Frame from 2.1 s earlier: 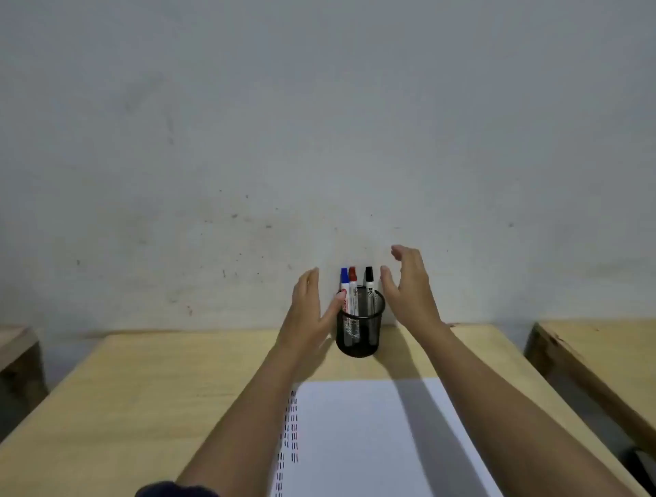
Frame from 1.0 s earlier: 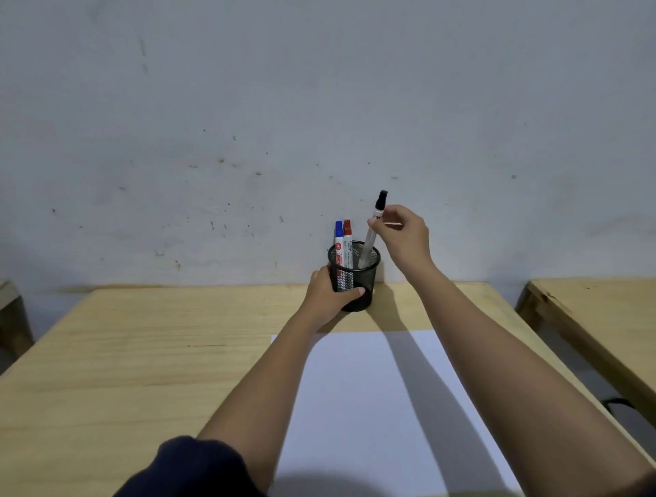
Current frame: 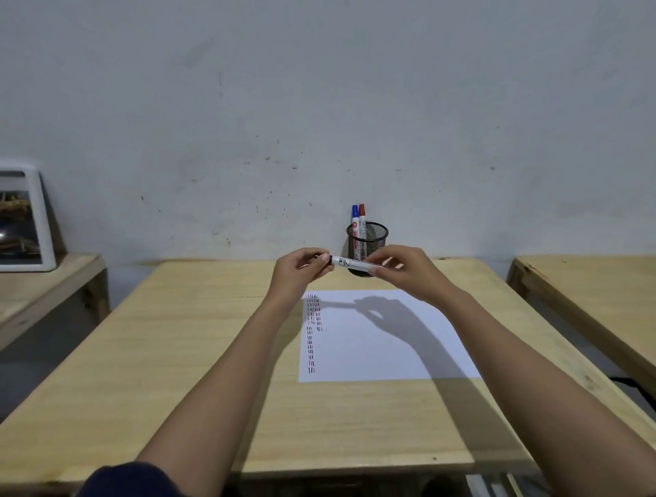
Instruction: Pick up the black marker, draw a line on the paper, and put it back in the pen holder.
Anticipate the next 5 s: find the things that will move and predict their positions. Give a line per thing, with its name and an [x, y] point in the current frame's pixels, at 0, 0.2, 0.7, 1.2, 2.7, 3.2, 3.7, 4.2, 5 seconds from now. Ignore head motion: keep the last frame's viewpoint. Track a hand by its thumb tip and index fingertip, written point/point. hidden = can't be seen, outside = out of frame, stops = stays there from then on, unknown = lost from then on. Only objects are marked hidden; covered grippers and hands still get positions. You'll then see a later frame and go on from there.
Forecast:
black marker: [356, 264] [361, 262] [369, 263] [372, 246] [351, 301] [345, 300] [356, 299] [387, 288] [387, 284]
black marker cap: [326, 259] [322, 259] [331, 264] [309, 260] [291, 312] [291, 312] [291, 312] [293, 302] [343, 286]
left hand: [325, 259]/[329, 255] [322, 261]/[324, 254] [330, 259]/[334, 263] [305, 257]/[311, 266] [323, 353]/[309, 324] [322, 354]/[307, 322] [321, 347]/[306, 319] [299, 304]/[300, 306] [342, 283]/[341, 278]
right hand: [370, 269]/[365, 265] [378, 267]/[380, 259] [364, 257]/[361, 260] [365, 246]/[361, 241] [325, 310]/[334, 312] [323, 314]/[330, 315] [328, 309]/[336, 308] [371, 279]/[366, 285] [370, 276]/[367, 281]

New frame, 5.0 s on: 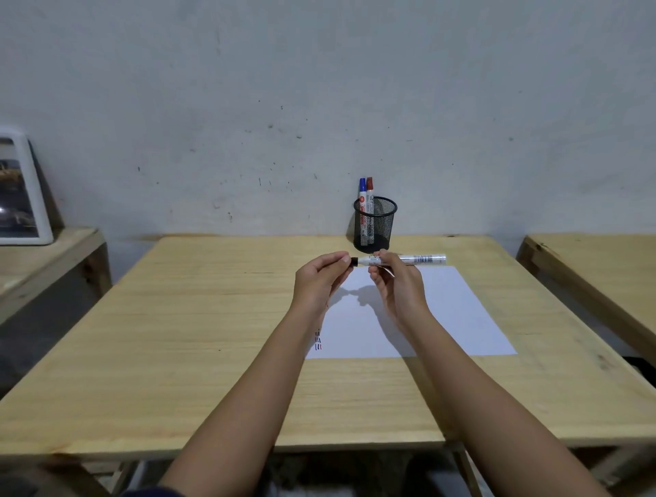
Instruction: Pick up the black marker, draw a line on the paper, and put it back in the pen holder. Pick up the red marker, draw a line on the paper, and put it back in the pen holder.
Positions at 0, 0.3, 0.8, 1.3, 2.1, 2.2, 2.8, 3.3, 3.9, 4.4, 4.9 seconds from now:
black marker: [398, 260] [397, 261] [392, 262] [370, 257] [400, 166] [393, 177] [378, 205] [375, 210] stops
red marker: [370, 210] [370, 210] [370, 210] [370, 210] [370, 210] [370, 210] [370, 210] [370, 210] [365, 207] [372, 201] [395, 162]
black marker cap: [352, 261] [353, 262] [350, 264] [340, 236] [413, 138] [402, 150] [378, 183] stops
red marker cap: [369, 183] [369, 183] [369, 183] [369, 183] [369, 183] [369, 183] [369, 183] [369, 183] [361, 183] [371, 175] [396, 133]
left hand: [350, 259]/[349, 253] [352, 260]/[352, 255] [350, 264]/[351, 258] [337, 234]/[337, 227] [374, 229]/[344, 208] [379, 232]/[348, 212] [384, 232]/[366, 215] [384, 231]/[367, 215] [382, 231]/[366, 213] [385, 231]/[367, 215] [372, 207]/[351, 191]
right hand: [380, 251]/[376, 256] [377, 252]/[379, 255] [373, 258]/[376, 257] [377, 274]/[378, 260] [395, 171]/[405, 159] [389, 179]/[395, 171] [380, 199]/[382, 194] [371, 195]/[373, 196] [367, 196]/[366, 196] [371, 190]/[371, 188] [396, 150]/[395, 144]

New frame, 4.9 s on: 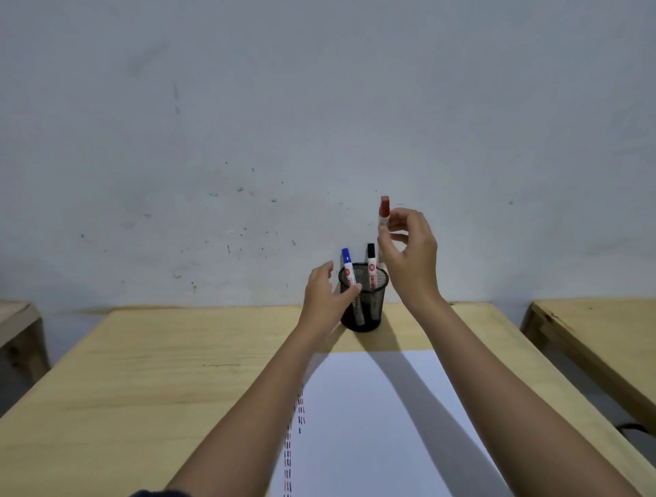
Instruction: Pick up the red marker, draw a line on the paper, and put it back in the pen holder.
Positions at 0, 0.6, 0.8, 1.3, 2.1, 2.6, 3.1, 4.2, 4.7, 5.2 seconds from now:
red marker: [384, 236] [388, 303] [388, 296] [397, 340] [411, 333] [373, 352] [370, 362] [340, 392] [341, 392] [372, 385]
red marker cap: [384, 206] [376, 288] [354, 281] [339, 351] [260, 372] [266, 382] hidden [264, 392] [264, 392] [280, 377]
left hand: [358, 282]/[334, 261] [378, 282]/[376, 275] [352, 270]/[352, 267] [335, 330]/[340, 325] [262, 353]/[267, 366] [266, 382]/[264, 388] [276, 374]/[259, 362] [304, 462]/[287, 404] [304, 459]/[288, 403] [282, 381]/[273, 351]
right hand: [385, 224]/[384, 216] [385, 298]/[380, 287] [392, 297]/[391, 291] [405, 326]/[417, 325] [417, 315]/[409, 320] [358, 346]/[365, 345] [349, 352]/[358, 351] [316, 394]/[321, 394] [317, 397]/[322, 399] [344, 376]/[349, 379]

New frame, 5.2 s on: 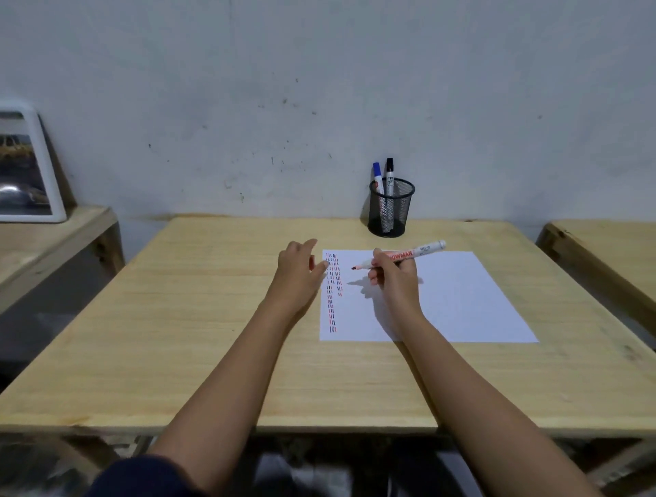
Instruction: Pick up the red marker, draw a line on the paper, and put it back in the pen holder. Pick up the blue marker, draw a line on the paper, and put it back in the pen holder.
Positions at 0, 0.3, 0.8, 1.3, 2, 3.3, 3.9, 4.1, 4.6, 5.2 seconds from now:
red marker: [400, 255] [405, 248] [412, 238] [409, 241] [371, 241] [398, 205] [387, 190] stops
blue marker: [381, 196] [381, 196] [381, 196] [381, 196] [381, 196] [381, 196] [381, 196] [379, 195] [384, 183] [385, 176]
red marker cap: [323, 255] [330, 250] [363, 240] [369, 242] [339, 227] [403, 159] [383, 167] stops
blue marker cap: [376, 169] [376, 169] [376, 169] [376, 169] [376, 169] [376, 169] [376, 169] [374, 170] [383, 154] [363, 160]
left hand: [324, 260]/[315, 240] [324, 246]/[330, 248] [357, 238]/[360, 235] [368, 239]/[371, 238] [338, 223]/[338, 219] [401, 213]/[383, 194] [401, 211]/[384, 195] [399, 214]/[382, 196] [399, 214]/[385, 200] [376, 157]/[380, 154]
right hand: [376, 250]/[380, 254] [390, 235]/[391, 241] [401, 225]/[399, 231] [391, 231]/[391, 235] [395, 242]/[398, 236] [400, 173]/[402, 170] [386, 184]/[384, 183] [377, 184]/[382, 185] [385, 173]/[384, 169] [384, 177]/[375, 169]

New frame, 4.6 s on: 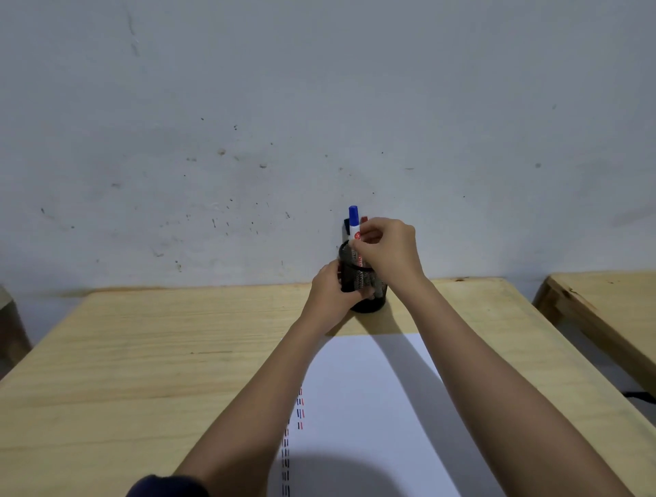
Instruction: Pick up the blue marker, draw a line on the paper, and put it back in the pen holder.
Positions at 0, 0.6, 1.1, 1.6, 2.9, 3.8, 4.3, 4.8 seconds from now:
blue marker: [358, 247] [355, 265] [375, 330] [397, 340] [380, 351] [348, 368] [348, 370] [391, 368]
blue marker cap: [354, 215] [321, 252] [308, 332] [339, 356] [252, 400] stops
left hand: [378, 288]/[360, 267] [340, 250]/[345, 247] [325, 330]/[327, 325] [338, 344]/[343, 355] [267, 390]/[250, 363] [310, 478]/[284, 407] [310, 479]/[286, 407] [271, 410]/[256, 368]
right hand: [357, 239]/[356, 232] [352, 270]/[340, 256] [394, 354]/[398, 337] [378, 334]/[368, 343] [335, 364]/[343, 368] [312, 402]/[323, 403] [317, 407]/[323, 401] [357, 363]/[363, 380]

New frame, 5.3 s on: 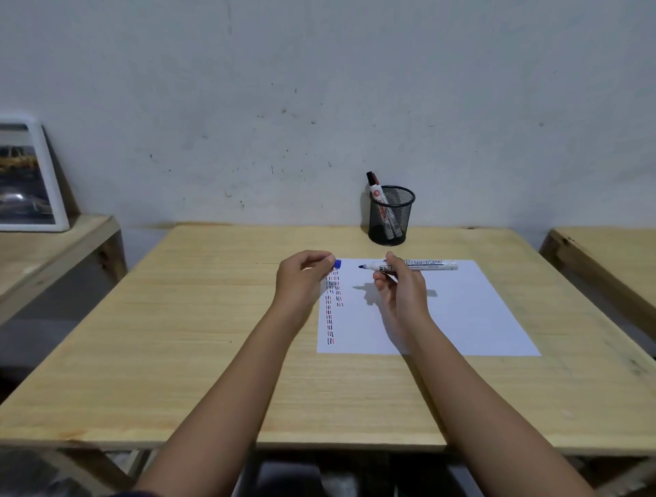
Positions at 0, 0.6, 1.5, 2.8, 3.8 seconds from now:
blue marker: [409, 265] [418, 253] [380, 252] [399, 174] [385, 200]
blue marker cap: [336, 263] [367, 254] [341, 243] [397, 151] [375, 176]
left hand: [334, 259]/[335, 258] [363, 249]/[365, 245] [338, 239]/[338, 233] [407, 216]/[385, 196] [404, 215]/[386, 196]
right hand: [386, 253]/[385, 259] [392, 242]/[392, 250] [398, 255]/[399, 249] [398, 182]/[400, 177] [398, 190]/[391, 189]

